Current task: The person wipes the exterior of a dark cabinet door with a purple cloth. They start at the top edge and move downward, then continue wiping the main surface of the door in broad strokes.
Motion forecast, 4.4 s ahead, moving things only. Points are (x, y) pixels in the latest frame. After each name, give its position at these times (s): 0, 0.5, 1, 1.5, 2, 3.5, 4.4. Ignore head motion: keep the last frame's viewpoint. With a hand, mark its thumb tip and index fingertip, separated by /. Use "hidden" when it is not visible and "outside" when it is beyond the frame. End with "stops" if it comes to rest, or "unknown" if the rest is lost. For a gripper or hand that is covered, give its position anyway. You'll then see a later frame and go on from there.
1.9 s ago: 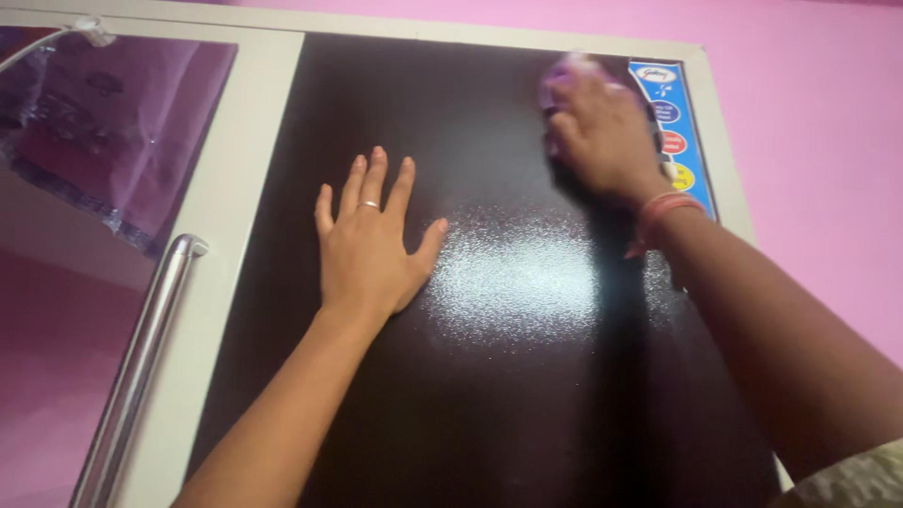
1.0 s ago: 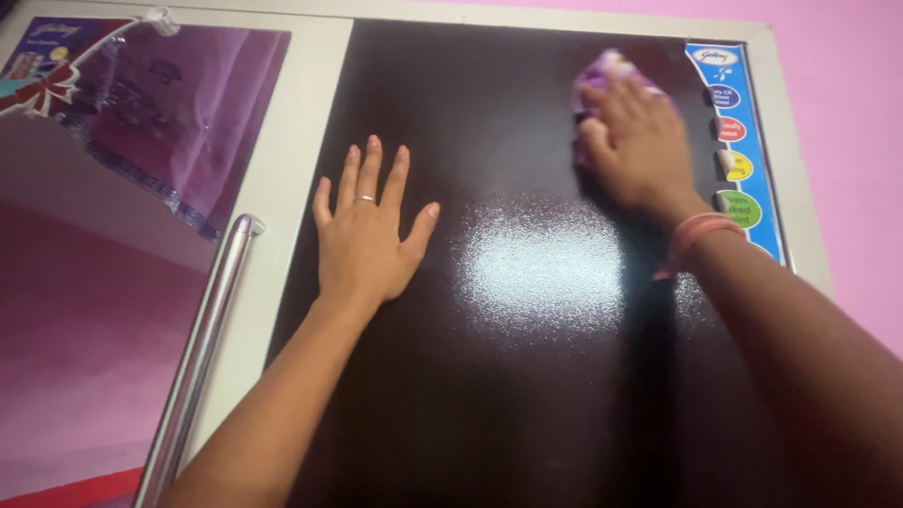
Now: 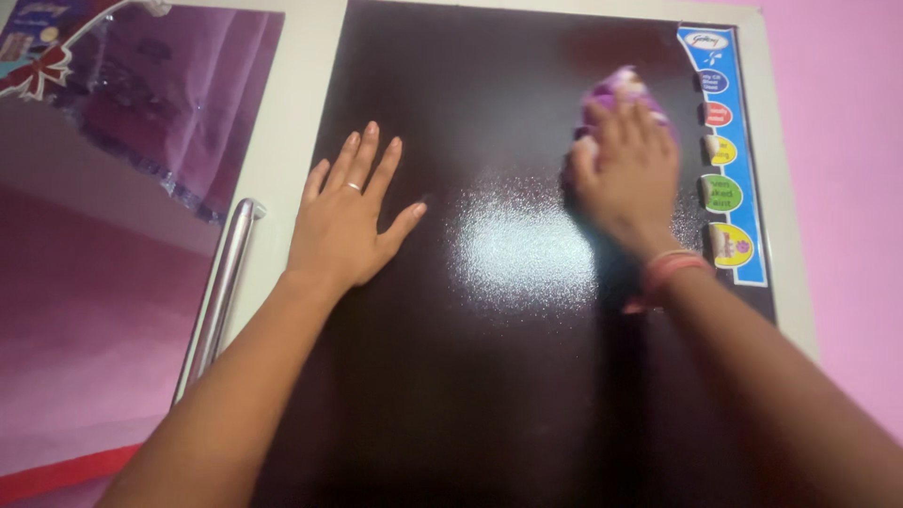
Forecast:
purple floral cloth: (621, 103) (640, 132) (507, 146) (612, 133) (516, 147) (406, 66) (361, 90)
left hand: (419, 208)/(394, 141) (417, 217)/(389, 151) (415, 228)/(389, 163) (421, 232)/(393, 168) (420, 229)/(392, 162) (285, 193)/(303, 125) (302, 207)/(318, 131)
right hand: (583, 142)/(595, 101) (619, 184)/(613, 138) (489, 209)/(486, 158) (573, 161)/(590, 126) (503, 208)/(496, 158) (370, 114)/(375, 70) (331, 145)/(334, 93)

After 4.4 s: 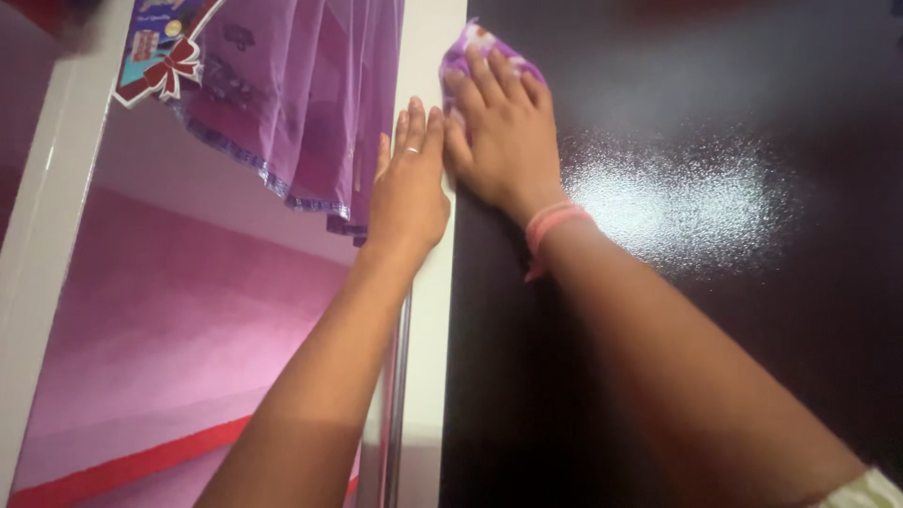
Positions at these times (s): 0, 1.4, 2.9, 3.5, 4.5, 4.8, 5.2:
purple floral cloth: (483, 65) (583, 122) (725, 143) (517, 197) (520, 130) (622, 88) (766, 159)
left hand: (424, 183)/(436, 109) (441, 216)/(409, 217) (442, 221)/(412, 235) (443, 221)/(411, 230) (439, 227)/(406, 237) (440, 229)/(409, 241) (439, 238)/(410, 238)
right hand: (455, 122)/(455, 70) (546, 183)/(561, 130) (677, 182)/(702, 131) (502, 265)/(499, 206) (496, 197)/(499, 141) (590, 143)/(600, 92) (711, 193)/(741, 146)

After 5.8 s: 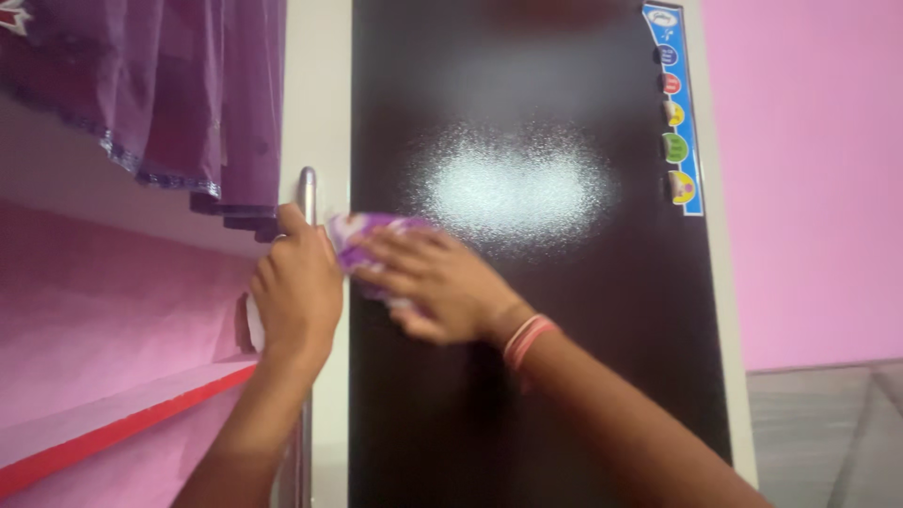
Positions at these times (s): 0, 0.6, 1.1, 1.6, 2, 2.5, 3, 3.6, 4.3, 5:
purple floral cloth: (371, 247) (347, 251) (336, 173) (313, 335) (458, 209) (391, 246) (351, 356) (437, 256) (503, 209) (528, 147)
left hand: (319, 226)/(293, 224) (305, 226)/(280, 239) (291, 307)/(261, 325) (264, 312)/(247, 339) (297, 325)/(264, 357) (294, 329)/(264, 359) (295, 335)/(266, 364) (291, 334)/(260, 366) (287, 336)/(245, 329) (392, 263)/(367, 213)
right hand: (396, 311)/(352, 266) (331, 332)/(314, 269) (322, 236)/(321, 198) (320, 409)/(295, 371) (427, 270)/(442, 205) (395, 312)/(380, 259) (377, 414)/(345, 362) (425, 318)/(424, 261) (480, 254)/(491, 208) (505, 191)/(518, 145)

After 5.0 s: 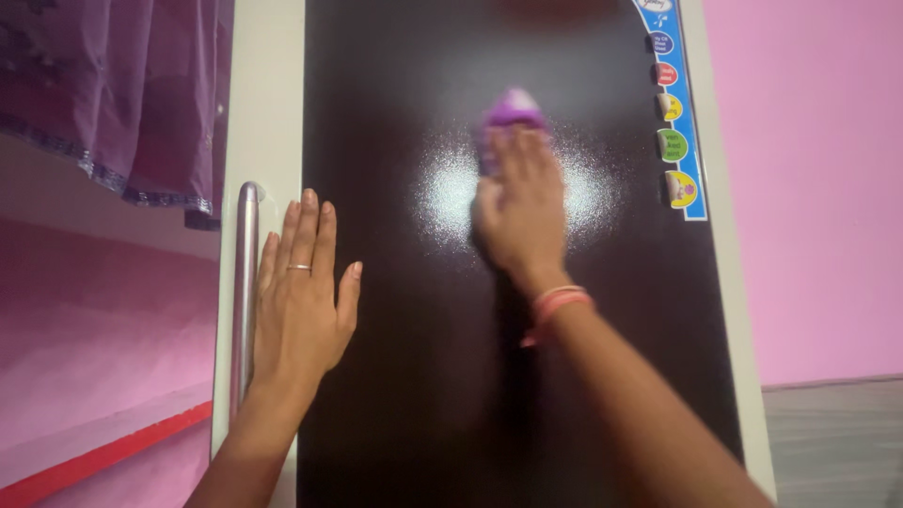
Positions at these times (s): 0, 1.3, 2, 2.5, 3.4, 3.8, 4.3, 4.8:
purple floral cloth: (515, 127) (446, 165) (573, 210) (441, 194) (267, 270) (379, 217) (359, 390) (334, 409)
left hand: (355, 264)/(324, 207) (352, 277)/(329, 224) (340, 278)/(323, 232) (321, 296)/(311, 245) (297, 381)/(286, 313) (346, 448)/(315, 358) (331, 441)/(317, 347) (347, 450)/(327, 354)
right hand: (489, 178)/(504, 125) (446, 233)/(451, 177) (544, 264)/(560, 216) (441, 259)/(439, 205) (300, 340)/(272, 275) (396, 268)/(382, 207) (402, 435)/(346, 387) (364, 446)/(319, 393)

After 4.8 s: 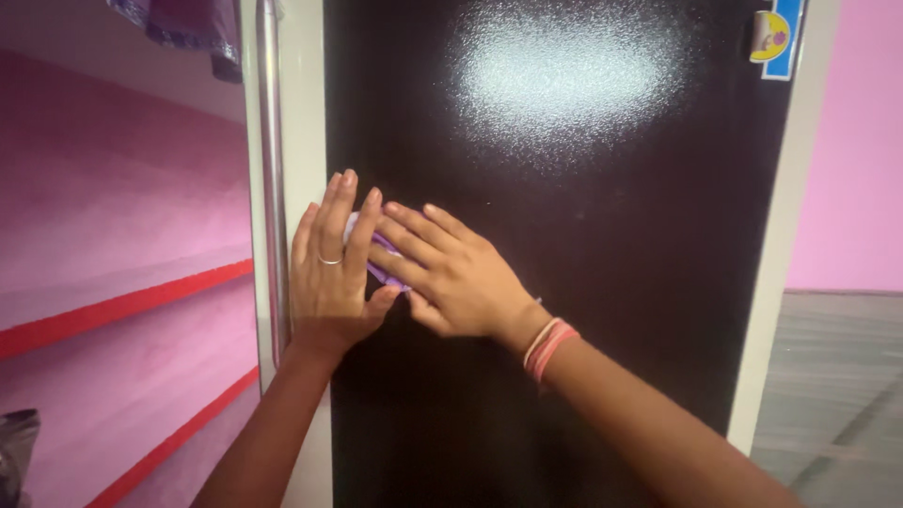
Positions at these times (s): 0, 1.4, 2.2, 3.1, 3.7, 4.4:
purple floral cloth: (382, 250) (482, 177) (491, 215) (504, 191) (650, 35) (669, 35)
left hand: (400, 282)/(373, 195) (421, 287)/(374, 190) (415, 271)/(370, 190) (403, 219)/(377, 167) (504, 181)/(514, 100) (525, 194)/(527, 111)
right hand: (411, 284)/(368, 233) (485, 243)/(481, 174) (497, 267)/(498, 201) (510, 249)/(493, 174) (621, 102)/(651, 29) (638, 85)/(670, 27)

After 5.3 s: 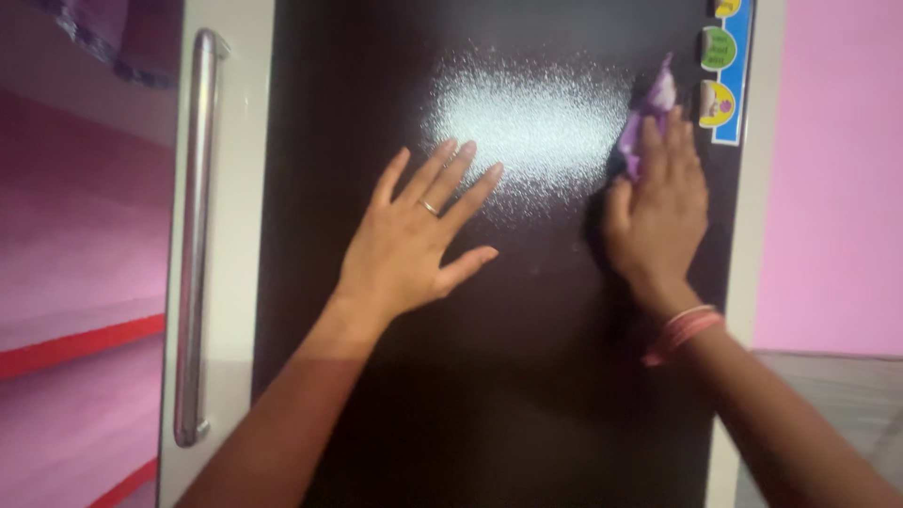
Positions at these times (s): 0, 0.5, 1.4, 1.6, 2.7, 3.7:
purple floral cloth: (650, 120) (658, 69) (680, 100) (686, 138) (563, 224) (574, 182)
left hand: (497, 251)/(499, 165) (499, 261)/(506, 175) (512, 263)/(504, 182) (512, 262)/(504, 181) (501, 281)/(508, 186) (473, 269)/(489, 186)
right hand: (623, 179)/(657, 112) (633, 121)/(662, 59) (649, 149)/(690, 92) (632, 188)/(673, 129) (568, 265)/(549, 211) (571, 218)/(565, 160)

